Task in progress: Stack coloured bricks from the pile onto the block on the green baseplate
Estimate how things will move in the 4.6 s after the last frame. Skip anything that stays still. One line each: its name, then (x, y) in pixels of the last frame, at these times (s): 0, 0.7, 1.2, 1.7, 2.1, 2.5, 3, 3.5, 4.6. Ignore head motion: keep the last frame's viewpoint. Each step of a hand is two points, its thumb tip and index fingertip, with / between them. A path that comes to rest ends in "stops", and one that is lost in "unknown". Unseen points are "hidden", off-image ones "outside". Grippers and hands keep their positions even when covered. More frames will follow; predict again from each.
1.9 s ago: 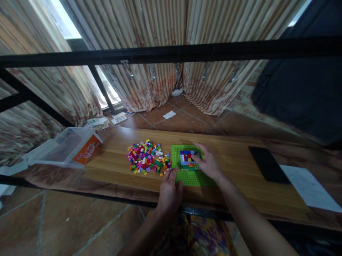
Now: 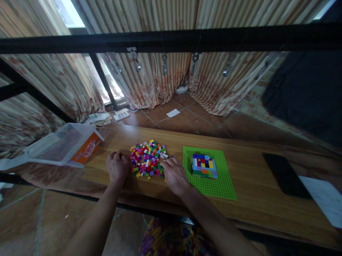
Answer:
right hand: (164, 169)/(158, 167) (201, 161)/(194, 158) (200, 161)/(195, 159) (201, 153)/(200, 151) (197, 155)/(196, 155) (196, 155)/(195, 155) (213, 145)/(205, 149) (176, 158)/(172, 159) (140, 152)/(138, 150)

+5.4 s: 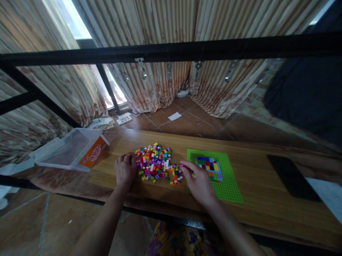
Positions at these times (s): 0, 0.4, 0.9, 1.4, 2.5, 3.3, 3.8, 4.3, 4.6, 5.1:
pink brick: (181, 166) (228, 165) (215, 160) stops
right hand: (182, 168)/(178, 164) (228, 165)/(224, 164) (218, 159)/(210, 159) (223, 156)/(216, 149) (217, 160)/(212, 161) (239, 156)/(231, 158) (175, 167)/(171, 167) (158, 164)/(155, 163) (163, 164)/(159, 165) (154, 174)/(154, 176)

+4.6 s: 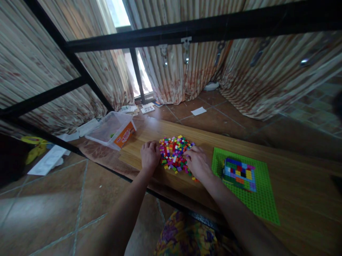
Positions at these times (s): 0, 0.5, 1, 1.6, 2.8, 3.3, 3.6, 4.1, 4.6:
small pink-purple brick: hidden hidden hidden (186, 169) (252, 172) (252, 168) (252, 166) (251, 164) (250, 163)
right hand: (187, 157)/(182, 157) (176, 164)/(176, 166) (170, 164)/(168, 165) (186, 167)/(184, 168) (256, 174)/(252, 172) (255, 167)/(250, 168) (253, 167)/(249, 167) (252, 162)/(252, 161) (251, 162)/(246, 162)

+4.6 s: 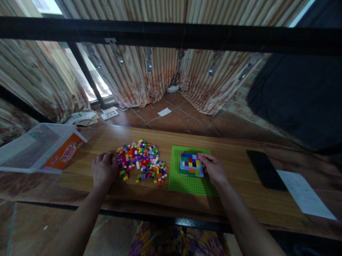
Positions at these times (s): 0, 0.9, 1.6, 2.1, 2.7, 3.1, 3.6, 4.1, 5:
small purple brick: hidden hidden hidden hidden (143, 177) (174, 172) (194, 161) (194, 159) (200, 162)
right hand: (198, 155)/(197, 155) (204, 164)/(199, 166) (160, 183)/(160, 177) (155, 174)/(150, 173) (143, 177)/(141, 179) (176, 175)/(173, 172) (195, 161)/(193, 163) (196, 163)/(191, 161) (181, 190)/(174, 186)

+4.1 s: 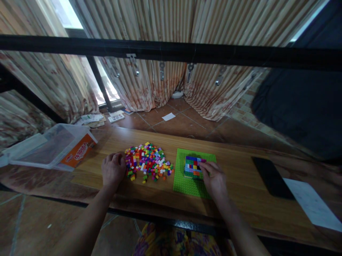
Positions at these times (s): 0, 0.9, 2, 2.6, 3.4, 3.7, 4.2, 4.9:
small purple brick: (199, 163) (206, 166) (206, 166) (206, 166) (206, 166) (206, 166) hidden hidden
small orange brick: hidden hidden (164, 179) (161, 176) (167, 174) (196, 173) (205, 166) (202, 164)
right hand: (201, 166)/(197, 165) (187, 193)/(180, 188) (166, 189)/(160, 188) (162, 179)/(158, 179) (169, 174)/(165, 174) (199, 173)/(197, 171) (207, 165)/(204, 165) (205, 165)/(201, 165)

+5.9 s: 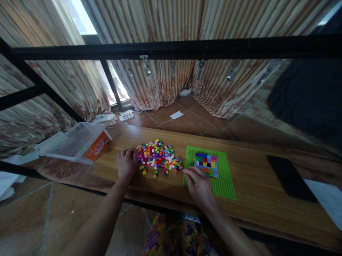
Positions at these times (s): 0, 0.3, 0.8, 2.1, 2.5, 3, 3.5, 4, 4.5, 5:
magenta brick: hidden hidden hidden hidden hidden hidden hidden hidden (162, 161) (173, 168)
left hand: (135, 154)/(134, 151) (135, 154)/(134, 151) (135, 154)/(134, 151) (135, 155)/(135, 152) (137, 154)/(135, 152) (137, 154)/(135, 152) (137, 154)/(135, 152) (137, 154)/(135, 152) (136, 153)/(135, 151) (164, 170)/(163, 163)
right hand: (188, 174)/(182, 172) (175, 168)/(172, 169) (176, 167)/(172, 167) (167, 163)/(164, 162) (172, 159)/(169, 160) (155, 160)/(151, 160) (151, 159)/(150, 160) (154, 158)/(153, 159) (163, 161)/(164, 160) (176, 170)/(176, 170)

